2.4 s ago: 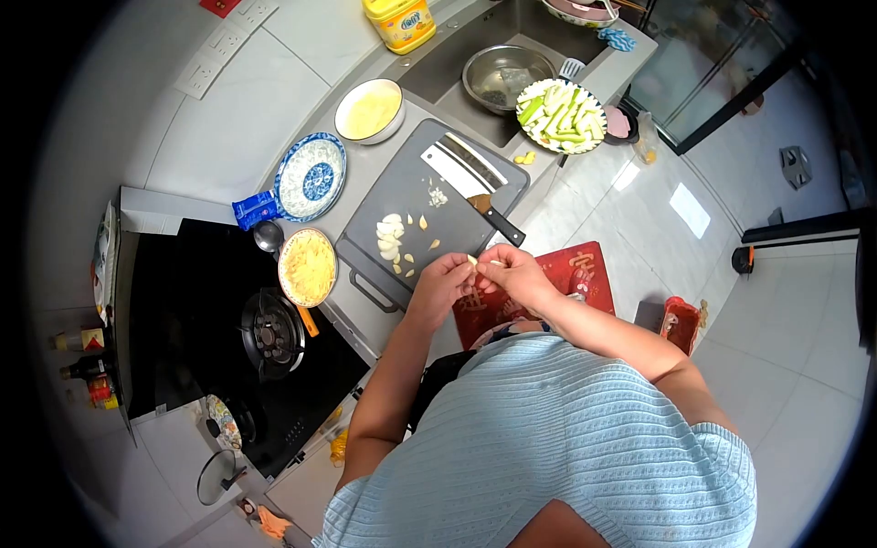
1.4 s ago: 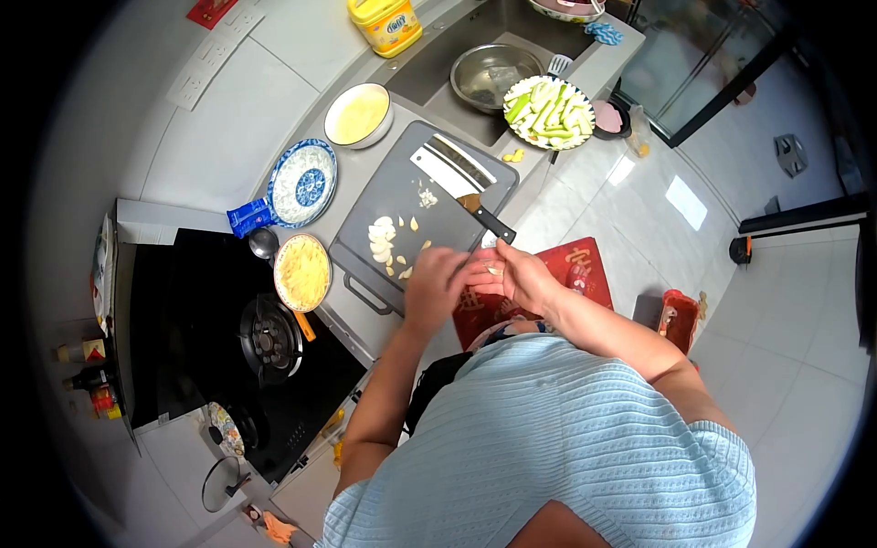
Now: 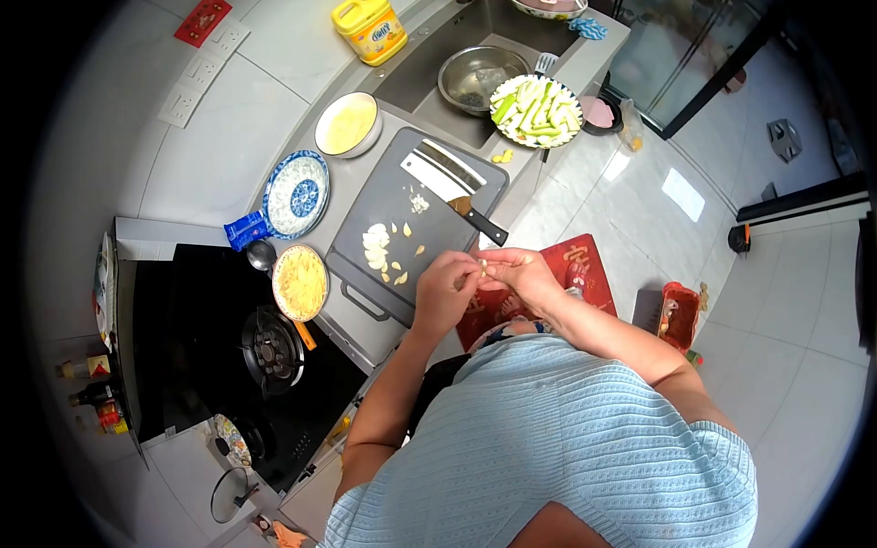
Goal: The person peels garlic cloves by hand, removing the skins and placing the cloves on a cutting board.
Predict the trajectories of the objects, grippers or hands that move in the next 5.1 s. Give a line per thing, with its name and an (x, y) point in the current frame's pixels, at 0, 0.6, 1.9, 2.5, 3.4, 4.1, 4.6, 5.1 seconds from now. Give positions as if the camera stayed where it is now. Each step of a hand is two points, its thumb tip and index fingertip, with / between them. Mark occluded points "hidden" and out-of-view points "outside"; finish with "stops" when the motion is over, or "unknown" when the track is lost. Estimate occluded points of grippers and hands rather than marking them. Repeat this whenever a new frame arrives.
garlic clove: (482, 263) (481, 268) (492, 273) (492, 269) (483, 267) (483, 261) (480, 268) (501, 264)
left hand: (477, 272)/(478, 268) (471, 268)/(469, 266) (483, 274)/(482, 271) (485, 274)/(483, 269) (475, 265)/(472, 266) (477, 267)/(479, 262) (470, 268)/(474, 270) (494, 263)/(493, 263)
right hand: (488, 265)/(479, 256) (491, 269)/(475, 260) (494, 276)/(487, 271) (495, 274)/(487, 268) (490, 269)/(481, 263) (493, 264)/(487, 263) (487, 268)/(483, 270) (505, 268)/(499, 263)

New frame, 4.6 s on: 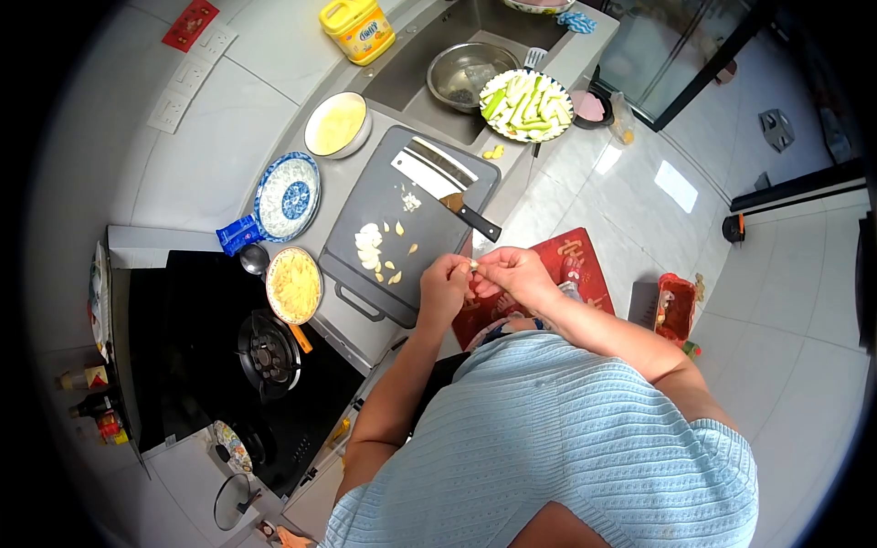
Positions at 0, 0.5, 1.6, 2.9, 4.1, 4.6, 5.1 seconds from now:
garlic clove: (474, 264) (495, 260) (705, 266) (731, 282) (722, 292) stops
left hand: (463, 265)/(467, 267) (488, 259)/(487, 259) (702, 262)/(699, 263) (720, 284)/(721, 284) (716, 292)/(718, 297) (723, 285)/(724, 278) (714, 282)/(711, 284)
right hand: (481, 264)/(477, 266) (499, 263)/(493, 259) (714, 266)/(707, 266) (740, 279)/(736, 279) (725, 287)/(722, 288) (734, 280)/(727, 284) (737, 286)/(730, 288)

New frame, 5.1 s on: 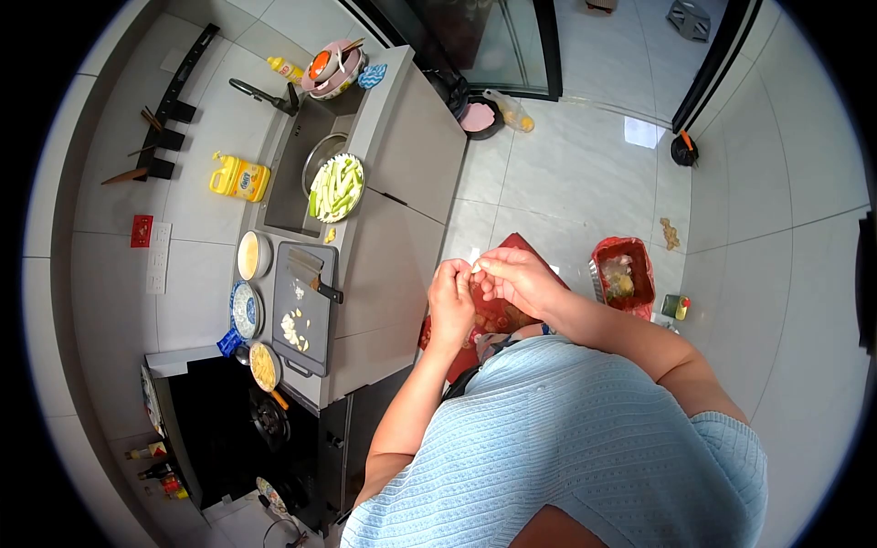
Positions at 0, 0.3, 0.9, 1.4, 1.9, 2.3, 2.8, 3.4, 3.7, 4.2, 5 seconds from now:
garlic clove: (477, 269) (475, 282) (479, 270) (479, 268) (484, 256) (494, 254) (487, 262) (477, 264) (483, 266) (493, 267) (459, 282)
papery garlic skin: hidden hidden hidden hidden (462, 276) (514, 274) hidden hidden hidden hidden hidden
left hand: (461, 267)/(463, 270) (457, 266)/(459, 270) (478, 276)/(473, 268) (473, 273)/(471, 270) (450, 271)/(455, 266) (486, 269)/(485, 259) (483, 267)/(481, 261) (474, 268)/(472, 262) (479, 272)/(479, 267) (489, 273)/(494, 270) (456, 282)/(462, 273)
right hand: (487, 258)/(478, 265) (483, 271)/(473, 280) (489, 265)/(478, 266) (487, 266)/(475, 262) (494, 258)/(481, 254) (505, 248)/(493, 248) (493, 259)/(486, 260) (493, 260)/(490, 260) (489, 270)/(487, 270) (503, 270)/(501, 275) (604, 253)/(601, 259)

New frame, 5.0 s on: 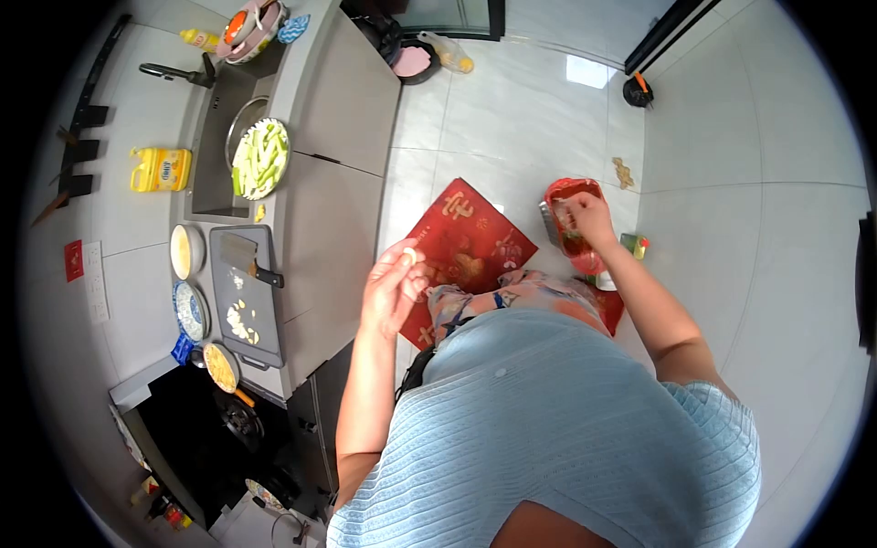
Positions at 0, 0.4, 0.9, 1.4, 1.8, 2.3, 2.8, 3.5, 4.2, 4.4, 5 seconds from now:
garlic clove: (410, 253) (322, 309) (270, 345) (261, 339) (255, 335) stops
garlic clove: (241, 303) (241, 303) (241, 303) (240, 301) (238, 299) (246, 272) (263, 235) (251, 223) (245, 205) stops
left hand: (408, 256)/(413, 244) (354, 291)/(353, 290) (268, 344)/(267, 348) (235, 313)/(231, 307) (236, 307)/(234, 301) (236, 280)/(233, 273) (249, 237)/(248, 231) (241, 220)/(238, 220) (242, 211)/(239, 204) (241, 211)/(240, 206) (249, 210)/(248, 212)
right hand: (568, 204)/(565, 210) (617, 208)/(623, 205) (590, 201)/(592, 195) (442, 225)/(439, 220) (294, 275)/(293, 272) (243, 260)/(244, 266) (264, 220)/(263, 227) (250, 210)/(250, 217) (246, 212)/(247, 214) (253, 211)/(251, 213) (252, 204)/(251, 206)

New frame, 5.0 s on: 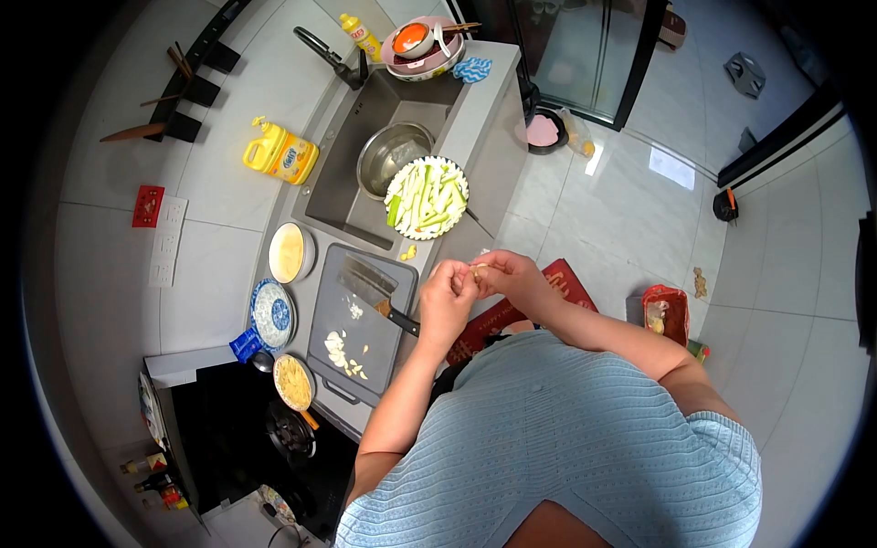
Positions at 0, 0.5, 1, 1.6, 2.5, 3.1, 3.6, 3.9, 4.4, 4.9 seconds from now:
garlic clove: (478, 269) (478, 269) (476, 283) (484, 283) (450, 319) (407, 342) (377, 358) (361, 366) stops
garlic clove: (366, 348) (366, 348) (366, 348) (366, 348) (366, 348) (370, 326) (375, 303) (437, 292) (457, 308) (458, 306)
papery garlic skin: hidden (468, 263) (462, 272) (456, 266) (502, 292) hidden hidden hidden hidden hidden
left hand: (467, 271)/(466, 273) (472, 276)/(473, 275) (462, 281)/(464, 281) (444, 274)/(445, 277) (459, 320)/(455, 304) (362, 347)/(358, 344) (372, 311)/(370, 303) (436, 305)/(430, 286) (453, 313)/(453, 300) (453, 312)/(454, 299)
right hand: (482, 270)/(471, 268) (487, 266)/(478, 266) (483, 279)/(469, 279) (489, 290)/(479, 276) (489, 297)/(484, 299) (680, 301)/(683, 292) (677, 277)/(676, 277) (472, 293)/(468, 289) (461, 305)/(462, 309) (465, 307)/(464, 311)

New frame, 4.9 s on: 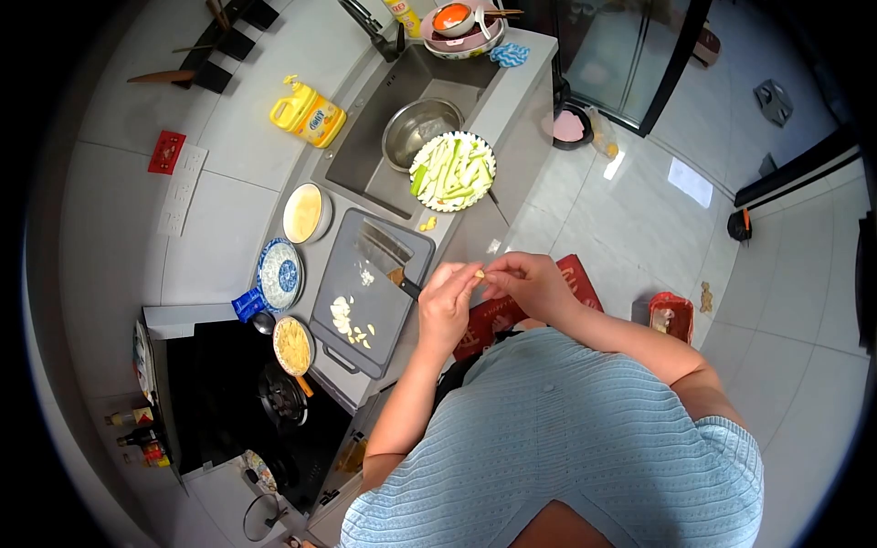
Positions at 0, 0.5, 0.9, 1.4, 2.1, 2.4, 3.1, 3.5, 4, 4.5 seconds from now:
garlic clove: (480, 274) (484, 272) (474, 267) (481, 267) (485, 265) (481, 272) hidden hidden (351, 329) (351, 329)
garlic clove: (351, 300) (351, 300) (351, 300) (351, 300) (351, 300) (351, 300) (351, 300) (392, 293) (447, 283) (503, 274)
left hand: (476, 277)/(479, 264) (482, 279)/(482, 260) (475, 269)/(479, 259) (483, 272)/(483, 258) (480, 268)/(489, 258) (474, 268)/(488, 262) (372, 320)/(364, 317) (356, 296)/(353, 291) (481, 274)/(479, 262) (489, 277)/(489, 271)
right hand: (489, 274)/(487, 279) (492, 272)/(495, 273) (496, 264)/(494, 266) (494, 268)/(490, 272) (498, 270)/(496, 276) (495, 277)/(492, 278) (680, 274)/(678, 279) (718, 313)/(720, 312) (518, 270)/(510, 270) (501, 269)/(495, 270)

